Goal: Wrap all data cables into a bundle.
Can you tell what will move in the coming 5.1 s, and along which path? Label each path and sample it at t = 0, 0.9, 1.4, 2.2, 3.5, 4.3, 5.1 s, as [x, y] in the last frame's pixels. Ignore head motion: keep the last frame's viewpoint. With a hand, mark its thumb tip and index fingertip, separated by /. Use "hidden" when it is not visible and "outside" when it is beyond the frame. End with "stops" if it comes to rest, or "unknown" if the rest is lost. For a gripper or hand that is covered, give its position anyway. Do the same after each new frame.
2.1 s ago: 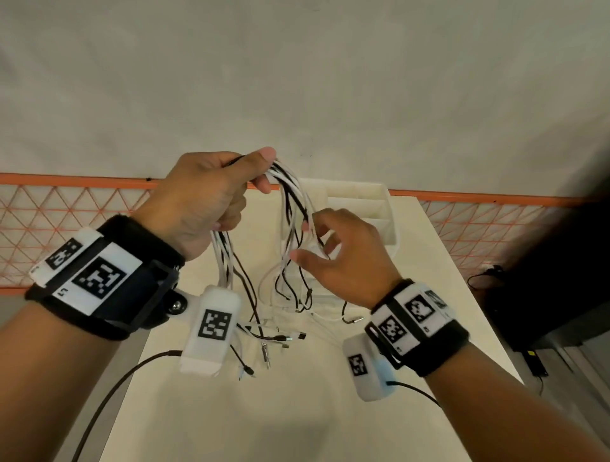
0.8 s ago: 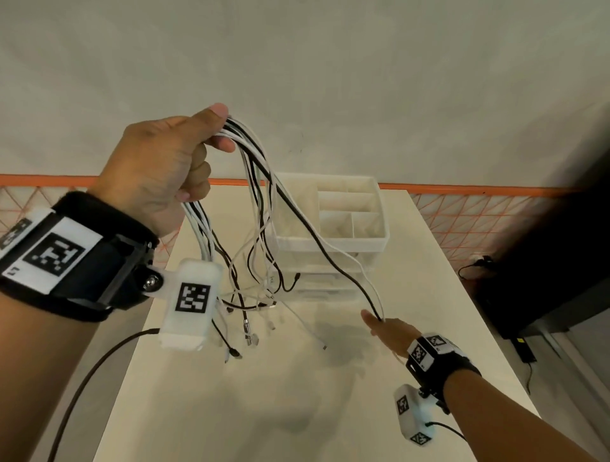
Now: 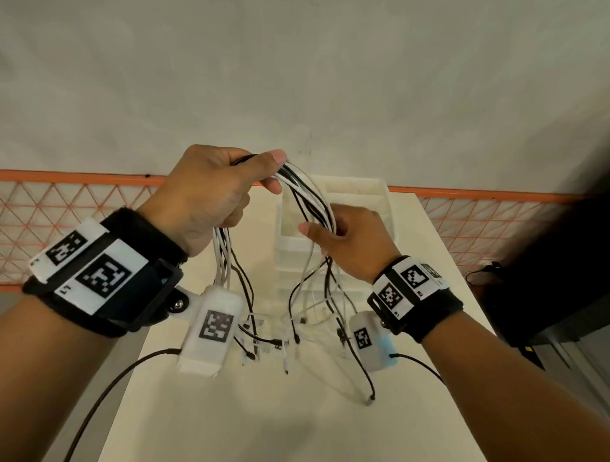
bundle of black and white data cables: [291, 179] [285, 173] [288, 177] [327, 211] [363, 293] [334, 283] [308, 277]
left hand: [280, 152]/[276, 184] [274, 139]/[276, 172] [273, 143]/[271, 175] [320, 178]/[304, 208] [330, 283]/[288, 302] [291, 306]/[288, 318] [300, 290]/[298, 297]
right hand: [300, 222]/[326, 238] [346, 282]/[375, 304] [367, 296]/[391, 305] [345, 258]/[354, 270] [405, 299]/[407, 287] [367, 286]/[372, 291] [311, 285]/[298, 271]

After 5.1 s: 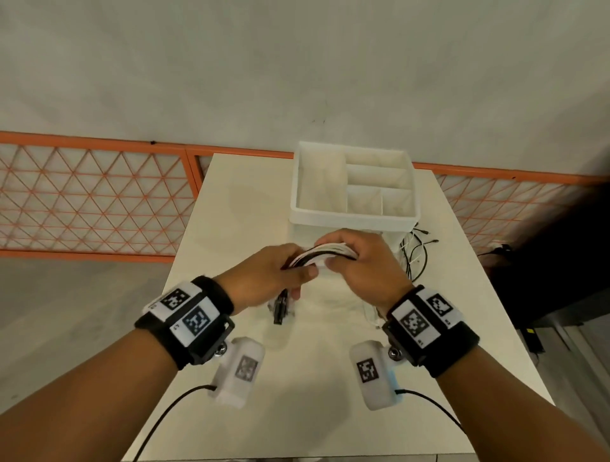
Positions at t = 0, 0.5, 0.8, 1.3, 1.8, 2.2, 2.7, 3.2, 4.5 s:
bundle of black and white data cables: [326, 251] [342, 252] [335, 253] [352, 259] [369, 239] [372, 235] [362, 176] [312, 228] [299, 222]
left hand: [318, 265]/[314, 273] [321, 230]/[335, 258] [325, 231]/[331, 250] [327, 199]/[330, 219] [368, 195]/[350, 253] [367, 192]/[354, 249] [317, 181]/[341, 216] [310, 160]/[320, 210] [326, 151]/[320, 198]
right hand: [328, 260]/[316, 245] [337, 261]/[327, 232] [354, 250]/[342, 241] [349, 256]/[340, 247] [350, 240]/[343, 231] [362, 228]/[354, 211] [400, 196]/[376, 189] [330, 261]/[319, 221] [333, 276]/[350, 292]

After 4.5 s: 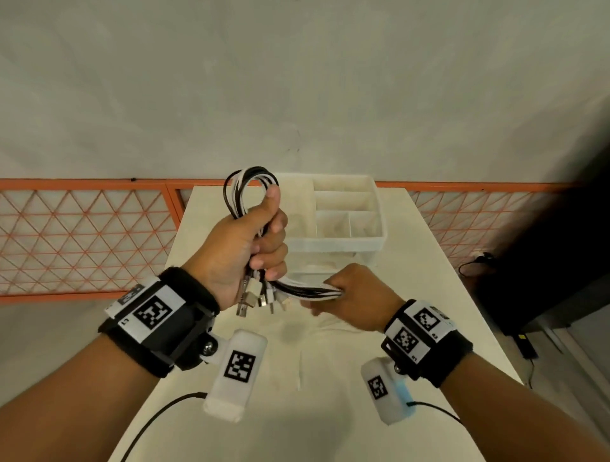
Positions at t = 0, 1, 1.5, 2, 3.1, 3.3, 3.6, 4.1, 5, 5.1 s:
bundle of black and white data cables: [262, 252] [289, 244] [261, 245] [292, 265] [298, 265] [274, 254] [283, 256] [262, 252] [296, 266] [295, 262]
left hand: [279, 187]/[277, 230] [306, 233]/[294, 263] [283, 207]/[289, 233] [312, 272]/[313, 283] [309, 277]/[300, 284] [290, 256]/[288, 265] [312, 221]/[315, 248] [286, 228]/[293, 237] [320, 275]/[325, 261] [317, 261]/[330, 246]
right hand: [303, 301]/[319, 316] [347, 223]/[341, 236] [285, 286]/[272, 240] [307, 238]/[276, 213] [326, 254]/[321, 250] [322, 245]/[318, 234] [316, 218]/[308, 231] [282, 275]/[288, 229] [305, 245]/[278, 221] [304, 240]/[279, 202]

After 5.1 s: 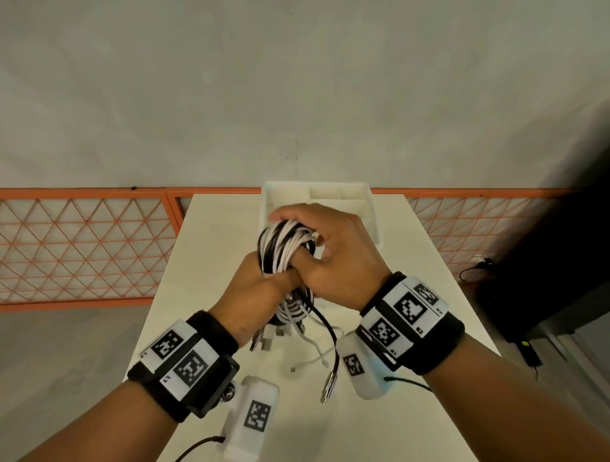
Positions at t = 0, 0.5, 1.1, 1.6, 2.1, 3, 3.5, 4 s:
bundle of black and white data cables: [288, 271] [246, 244] [293, 269] [264, 262] [269, 268] [275, 267] [283, 266] [279, 264]
left hand: [310, 271]/[322, 256] [273, 240]/[281, 235] [313, 287]/[313, 263] [281, 259]/[286, 262] [294, 245]/[307, 251] [296, 249]/[304, 247] [300, 260]/[311, 244] [290, 271]/[298, 265]
right hand: [296, 250]/[272, 212] [305, 279]/[301, 286] [306, 276]/[312, 262] [321, 239]/[314, 241] [288, 272]/[278, 277] [293, 257]/[296, 244] [313, 259]/[304, 267] [258, 303]/[288, 206]

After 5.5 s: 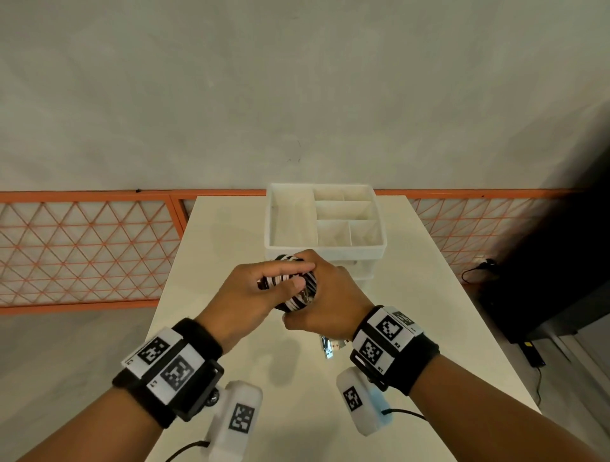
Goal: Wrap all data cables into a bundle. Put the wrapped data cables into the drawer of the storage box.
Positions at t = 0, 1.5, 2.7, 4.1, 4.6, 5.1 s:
bundle of black and white data cables: [294, 284] [292, 293] [353, 308] [320, 313] [322, 301] [306, 284]
translucent plastic storage box drawer: hidden hidden [319, 297] [321, 310] [321, 303] [317, 295]
left hand: [301, 278]/[314, 262] [291, 288]/[298, 289] [319, 285]/[321, 302] [314, 317]/[312, 320] [322, 323]/[318, 310] [303, 309]/[299, 287]
right hand: [286, 319]/[288, 273] [287, 326]/[291, 265] [350, 342]/[352, 292] [318, 327]/[314, 296] [333, 326]/[328, 316] [335, 304]/[330, 298]

